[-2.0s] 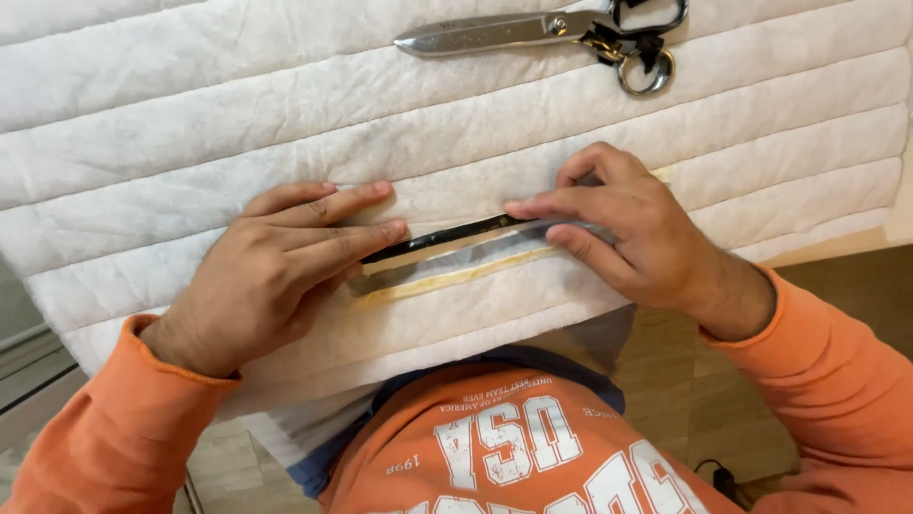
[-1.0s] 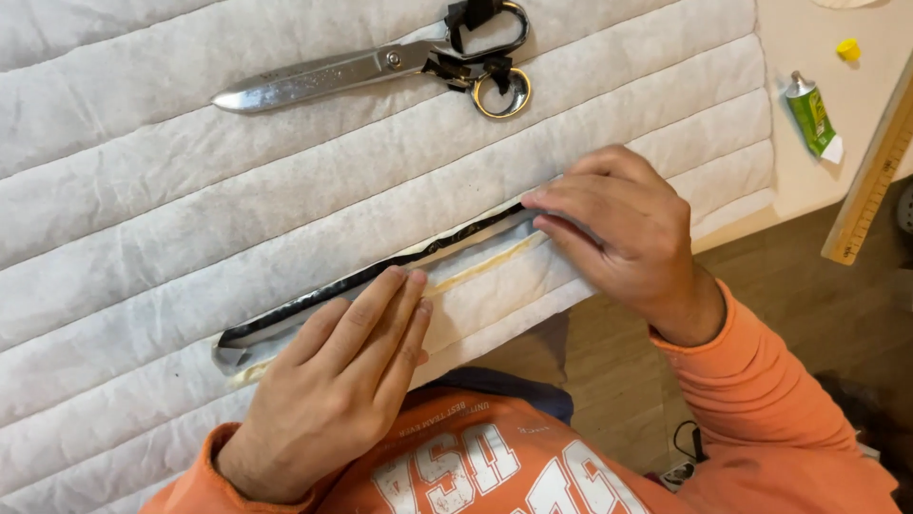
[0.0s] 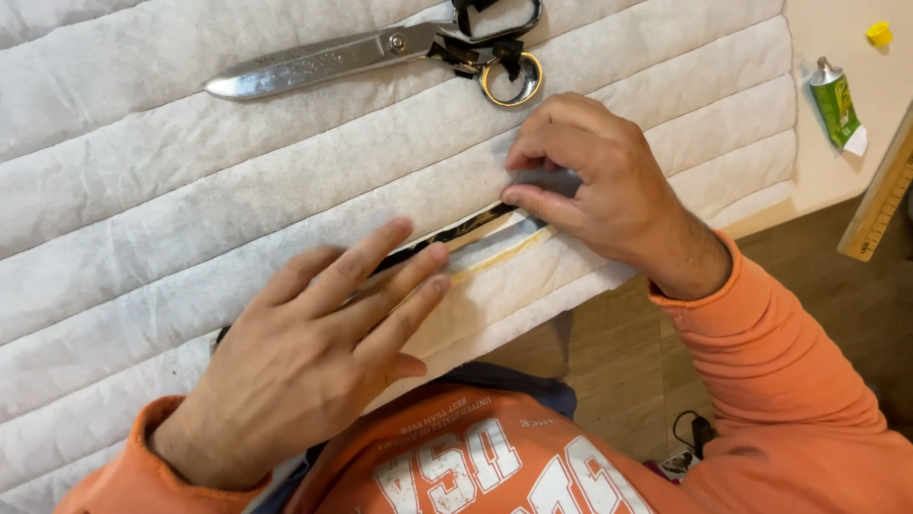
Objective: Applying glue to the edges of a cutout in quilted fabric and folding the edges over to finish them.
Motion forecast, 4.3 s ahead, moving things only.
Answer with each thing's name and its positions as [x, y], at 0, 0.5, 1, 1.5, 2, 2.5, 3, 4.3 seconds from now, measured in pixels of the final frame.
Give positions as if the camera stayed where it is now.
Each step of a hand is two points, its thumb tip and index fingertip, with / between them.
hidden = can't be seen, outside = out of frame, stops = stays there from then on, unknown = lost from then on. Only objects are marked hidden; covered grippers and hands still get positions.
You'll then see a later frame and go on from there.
left hand: [431, 356]/[444, 277] [400, 356]/[424, 247] [127, 302]/[105, 300] [80, 455]/[15, 460] [84, 511]/[98, 496] outside [195, 480]/[261, 463] outside
right hand: [493, 183]/[516, 167] [510, 207]/[523, 169] [602, 100]/[597, 106] [581, 328]/[597, 313] [533, 383]/[534, 361] [471, 413]/[498, 407] [471, 459]/[482, 449] outside

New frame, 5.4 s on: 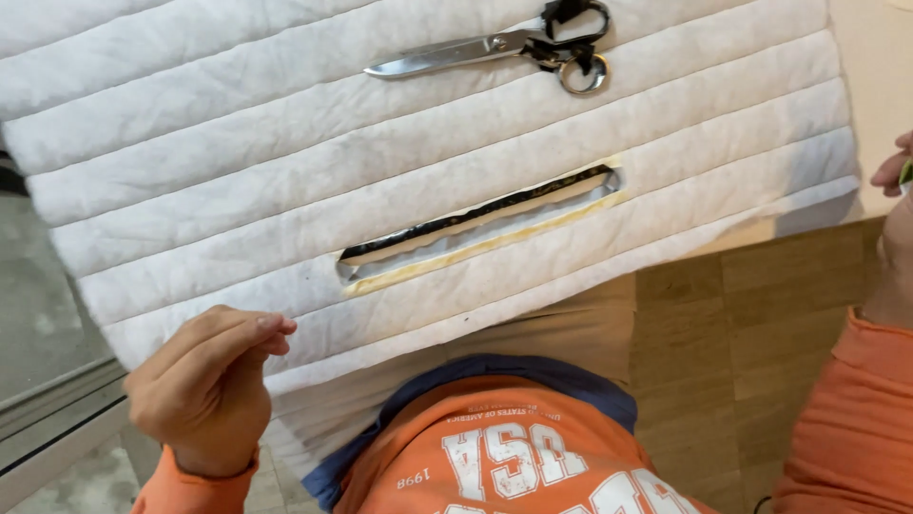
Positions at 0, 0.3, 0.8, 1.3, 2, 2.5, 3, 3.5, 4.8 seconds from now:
green glue tube: [793, 160] [769, 173] [547, 235] [379, 262] [372, 261] [370, 261] [368, 266] [368, 263] [413, 254]
left hand: [259, 316]/[277, 323] [323, 374]/[317, 334] [364, 348]/[346, 318] [356, 350]/[342, 315] [353, 349]/[343, 315] [355, 347]/[344, 314] [354, 346]/[343, 312] [351, 346]/[344, 312] [359, 344]/[350, 312]

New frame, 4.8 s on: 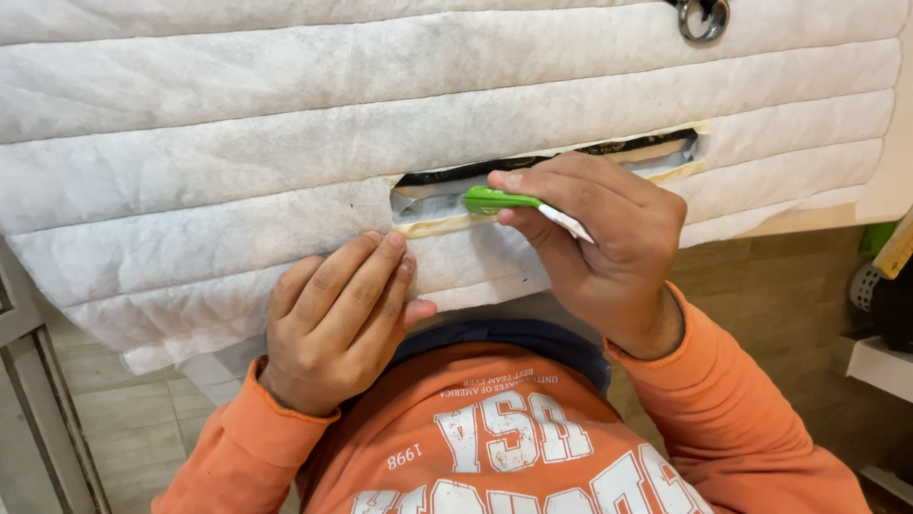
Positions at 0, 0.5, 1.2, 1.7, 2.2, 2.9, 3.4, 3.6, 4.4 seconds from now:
green glue tube: [521, 203] [528, 198] [537, 190] [555, 189] [585, 186] [617, 179] [641, 174] [645, 174] [702, 172]
right hand: [501, 200]/[504, 180] [510, 198]/[512, 179] [511, 190]/[512, 167] [531, 187]/[534, 166] [559, 186]/[564, 164] [591, 177]/[595, 157] [617, 172]/[620, 154] [620, 172]/[625, 155] [676, 167]/[680, 153]

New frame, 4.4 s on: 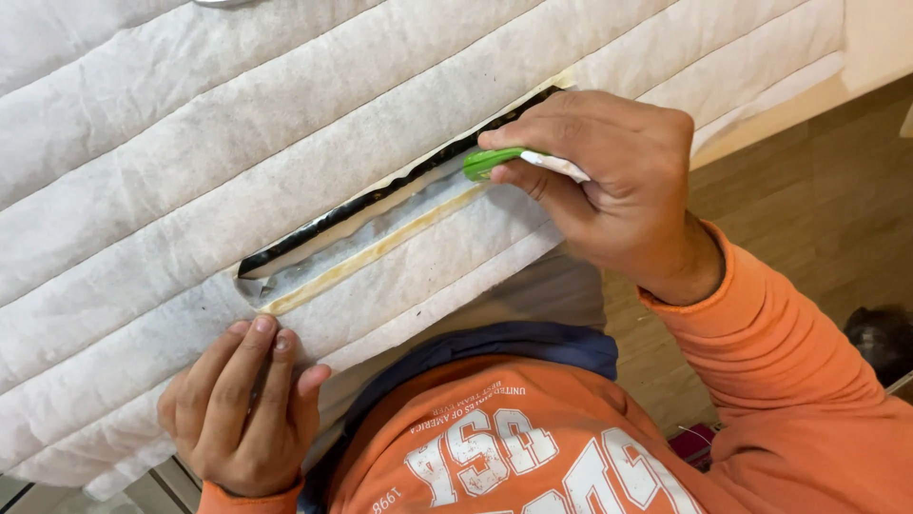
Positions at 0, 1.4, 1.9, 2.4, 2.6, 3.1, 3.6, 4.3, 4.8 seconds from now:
green glue tube: [518, 156] [623, 98] [574, 119] [601, 106] [625, 90] [634, 90] [633, 89] [653, 120] [617, 137]
left hand: [319, 366]/[294, 336] [592, 286]/[581, 208] [566, 254]/[574, 191] [581, 268]/[570, 191] [582, 286]/[573, 193] [582, 278]/[576, 190] [579, 285]/[577, 190] [564, 252]/[579, 189] [515, 359]/[500, 284]
right hand: [485, 161]/[485, 144] [602, 98]/[604, 74] [558, 117]/[549, 94] [572, 108]/[571, 82] [589, 96]/[591, 74] [606, 90]/[609, 70] [607, 88]/[606, 71] [623, 115]/[630, 93] [597, 138]/[604, 119]

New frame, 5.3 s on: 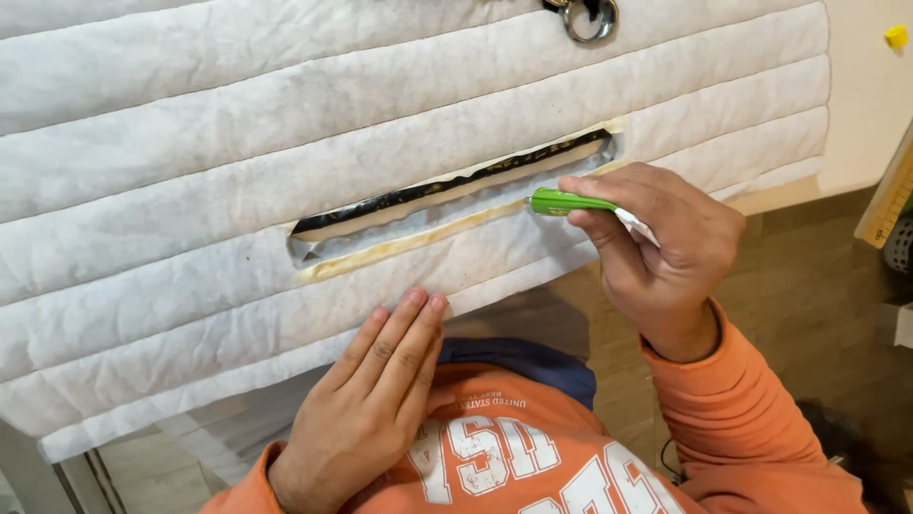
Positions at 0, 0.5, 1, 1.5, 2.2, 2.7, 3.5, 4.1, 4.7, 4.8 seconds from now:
green glue tube: [591, 204] [489, 239] [485, 269] [419, 259] [325, 283] [650, 203] [860, 98] [858, 105] stops
large metal tailor's scissors: [573, 7] [573, 7] [573, 7] [573, 7] [573, 7] [573, 7] [573, 7] [573, 7] outside outside
left hand: [453, 386]/[443, 320] [430, 393]/[425, 323] [433, 393]/[421, 315] [402, 379]/[420, 322] [396, 372]/[415, 328] [414, 427]/[420, 359] [383, 386]/[391, 362] [361, 372]/[371, 367] [367, 347]/[374, 328] [372, 342]/[378, 323]
right hand: [570, 201]/[577, 186] [469, 241]/[470, 220] [468, 270]/[471, 244] [394, 261]/[394, 235] [312, 283]/[295, 269] [657, 204]/[656, 178] [856, 107]/[889, 114] [730, 30]/[736, 17] outside outside

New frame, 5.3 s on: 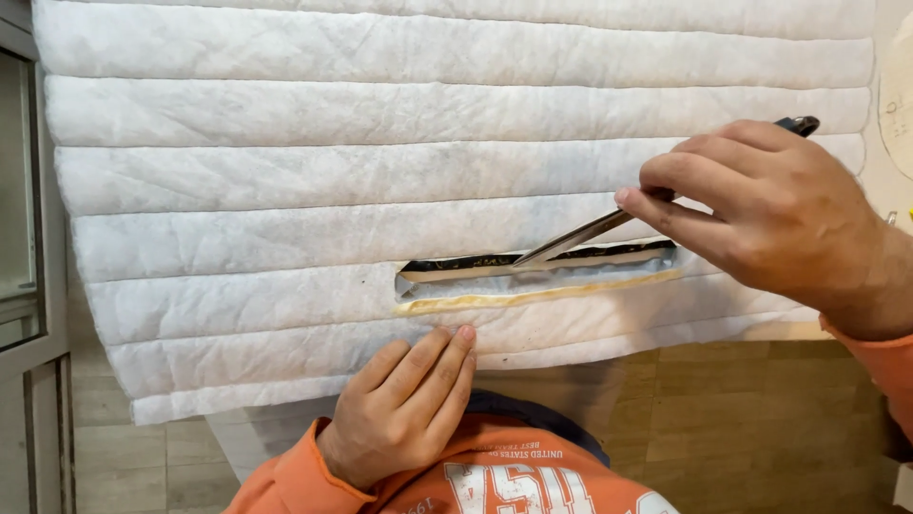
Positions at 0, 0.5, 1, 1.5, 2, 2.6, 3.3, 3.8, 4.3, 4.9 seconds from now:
large metal tailor's scissors: [649, 203] [579, 207] [564, 223] [602, 185] [624, 146] stops
left hand: [468, 369]/[471, 358] [461, 377]/[466, 363] [402, 285]/[447, 261] [399, 272]/[436, 270] [393, 279]/[417, 285] [384, 278]/[422, 282] [391, 277]/[421, 283] [430, 294]/[421, 327] [436, 331]/[430, 359] [439, 364]/[426, 378]
right hand: [630, 196]/[632, 195] [569, 207]/[548, 202] [543, 225]/[547, 218] [598, 174]/[583, 177] [518, 270]/[515, 248] [479, 293]/[478, 282] [495, 286]/[500, 285] [498, 272]/[519, 298] [497, 309]/[515, 314] [501, 313]/[514, 312]

